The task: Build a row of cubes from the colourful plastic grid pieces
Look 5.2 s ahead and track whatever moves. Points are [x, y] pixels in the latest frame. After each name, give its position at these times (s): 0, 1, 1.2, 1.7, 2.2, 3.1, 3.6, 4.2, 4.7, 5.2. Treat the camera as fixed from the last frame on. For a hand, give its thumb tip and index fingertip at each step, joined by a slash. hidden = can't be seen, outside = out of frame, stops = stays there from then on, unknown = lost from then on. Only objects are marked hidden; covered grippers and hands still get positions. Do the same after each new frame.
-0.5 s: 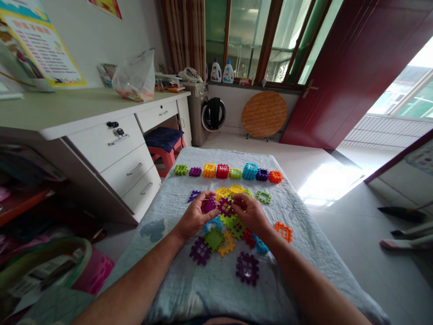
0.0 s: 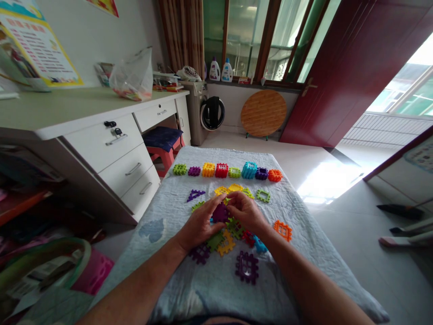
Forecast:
small purple square grid piece: [219, 214] [222, 215] [223, 216] [230, 219] [209, 195] [198, 169] stops
small purple square grid piece: [225, 208] [225, 212] [226, 214] [231, 217] [210, 194] [198, 168] stops
left hand: [226, 224]/[227, 196] [227, 226]/[229, 199] [228, 229]/[230, 202] [234, 235]/[233, 205] [215, 205]/[214, 186] [193, 177]/[199, 167] [191, 177]/[198, 170] [193, 177]/[199, 170] [197, 177]/[203, 155] [208, 206]/[212, 192]
right hand: [227, 208]/[226, 200] [226, 217]/[223, 200] [225, 223]/[221, 202] [234, 227]/[221, 204] [245, 200]/[239, 188] [252, 193]/[249, 185] [253, 193]/[250, 185] [253, 193]/[249, 185] [256, 191]/[254, 184] [244, 201]/[240, 190]

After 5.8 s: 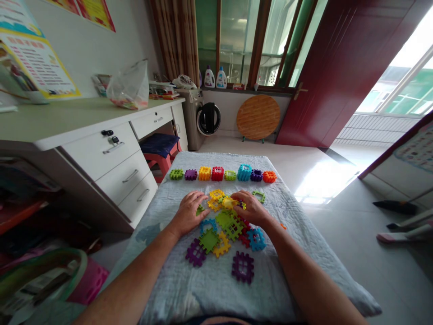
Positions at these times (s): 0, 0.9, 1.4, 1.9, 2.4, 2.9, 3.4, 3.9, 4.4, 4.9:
yellow square grid frame: [216, 196] [215, 195] [210, 194] [215, 198] [216, 197] [216, 195] [217, 194] [215, 193] [211, 192] [227, 199]
yellow square grid piece: [229, 202] [236, 198] [237, 198] [235, 198] [234, 195] [234, 193] [235, 191] [233, 191] [226, 197] [228, 198]
left hand: [208, 211]/[209, 199] [212, 193]/[215, 192] [209, 195]/[214, 188] [214, 197]/[220, 193] [216, 194]/[221, 192] [216, 192]/[221, 191] [217, 190]/[222, 189] [216, 197]/[222, 189] [212, 198]/[218, 186] [229, 207]/[234, 193]
right hand: [234, 208]/[229, 200] [239, 201]/[235, 195] [241, 201]/[237, 190] [235, 203]/[236, 192] [235, 201]/[234, 190] [235, 198]/[233, 189] [235, 196]/[234, 187] [233, 197]/[234, 187] [229, 206]/[229, 190] [244, 190]/[244, 182]

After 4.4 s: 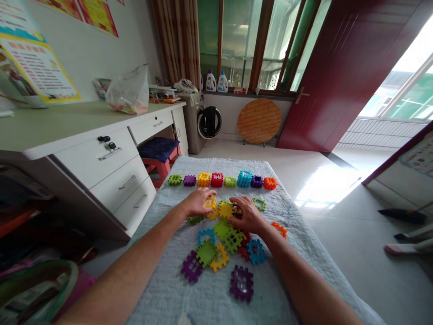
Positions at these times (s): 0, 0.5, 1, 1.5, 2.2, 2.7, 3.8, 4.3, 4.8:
yellow square grid frame: [210, 203] [227, 211] [225, 208] [204, 175] [205, 176] [204, 175] [204, 175] [204, 175] hidden
yellow square grid piece: [225, 209] [228, 210] [225, 207] [204, 174] [206, 174] [204, 174] [204, 174] [204, 174] hidden
yellow window grid piece: hidden hidden hidden [213, 212] [213, 212] [213, 212] [204, 211] [203, 211] [201, 213]
left hand: [211, 209]/[218, 196] [229, 220]/[235, 204] [224, 214]/[229, 199] [202, 181]/[207, 171] [205, 181]/[210, 167] [208, 218]/[214, 210] [203, 207]/[208, 203] [203, 209]/[208, 203] [199, 205]/[202, 202]
right hand: [229, 219]/[229, 201] [245, 201]/[245, 193] [250, 199]/[248, 193] [250, 201]/[248, 194] [251, 201]/[248, 194] [243, 206]/[240, 201] [245, 212]/[236, 208] [236, 226]/[230, 212] [242, 214]/[239, 208]

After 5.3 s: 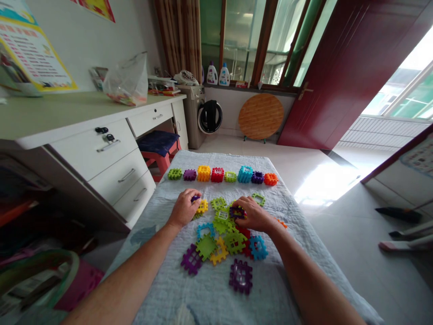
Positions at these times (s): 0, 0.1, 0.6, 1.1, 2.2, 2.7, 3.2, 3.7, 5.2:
dark purple square frame: [237, 212] [240, 210] [245, 202] [246, 205] [246, 205] [253, 199] [261, 197] [262, 191] [262, 175]
small green square grid piece: [219, 204] [219, 204] [220, 204] [214, 194] [178, 171] stops
left hand: [199, 199]/[202, 196] [199, 199]/[202, 197] [221, 210]/[220, 199] [212, 201]/[214, 190] [173, 176]/[181, 169] [196, 193]/[201, 179] [194, 203]/[196, 195] [193, 203]/[195, 197] [188, 200]/[191, 195]
right hand: [239, 220]/[233, 209] [240, 215]/[235, 209] [247, 202]/[242, 199] [243, 210]/[241, 199] [243, 210]/[241, 202] [251, 203]/[250, 192] [263, 204]/[259, 187] [263, 193]/[261, 193] [263, 180]/[262, 172]

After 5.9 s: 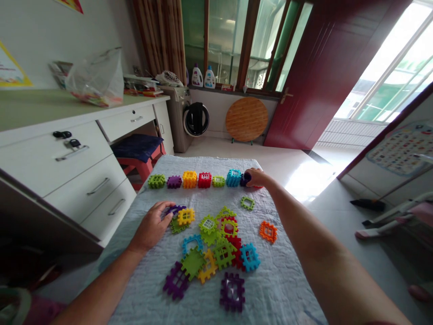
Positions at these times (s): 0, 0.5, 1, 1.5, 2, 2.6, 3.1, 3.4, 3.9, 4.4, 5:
lime green open frame: [208, 224] [208, 224] [208, 224] [208, 224] [209, 225] [238, 207] [249, 204] [245, 203] stops
lime green open frame: [229, 227] [229, 227] [229, 227] [229, 227] [229, 227] [229, 227] [229, 227] [226, 226] [236, 211] [236, 217] [254, 200]
left hand: [172, 212]/[175, 206] [163, 218]/[173, 203] [168, 217]/[177, 205] stops
right hand: [247, 185]/[244, 175] [247, 184]/[245, 168] [241, 214]/[237, 202] [239, 214]/[234, 209] [212, 235]/[207, 221] [243, 203]/[239, 199] [246, 210]/[243, 205] [226, 241]/[229, 228] [236, 217]/[233, 206] [232, 225]/[234, 208] [252, 205]/[255, 193]

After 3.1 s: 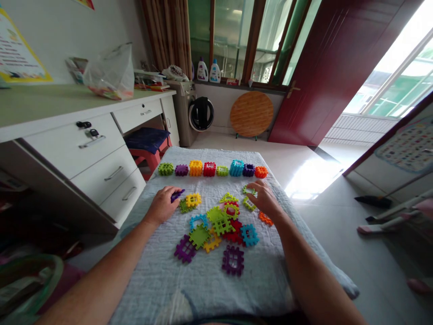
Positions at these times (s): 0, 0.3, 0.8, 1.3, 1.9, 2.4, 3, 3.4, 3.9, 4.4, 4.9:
lime green open frame: [249, 205] [249, 205] [249, 205] [249, 205] [249, 205] [252, 199] [251, 198] [244, 188] [222, 168] stops
lime green open frame: [231, 210] [229, 209] [238, 197] [239, 202] [255, 187] [253, 196] [251, 196] [245, 187] [222, 167] stops
right hand: [247, 195]/[245, 191] [228, 221]/[231, 210] [238, 201]/[235, 192] [235, 208]/[236, 194] [254, 190]/[257, 181] [249, 204]/[255, 195] [247, 203]/[255, 194] [242, 194]/[245, 184] [224, 174]/[223, 164] stops

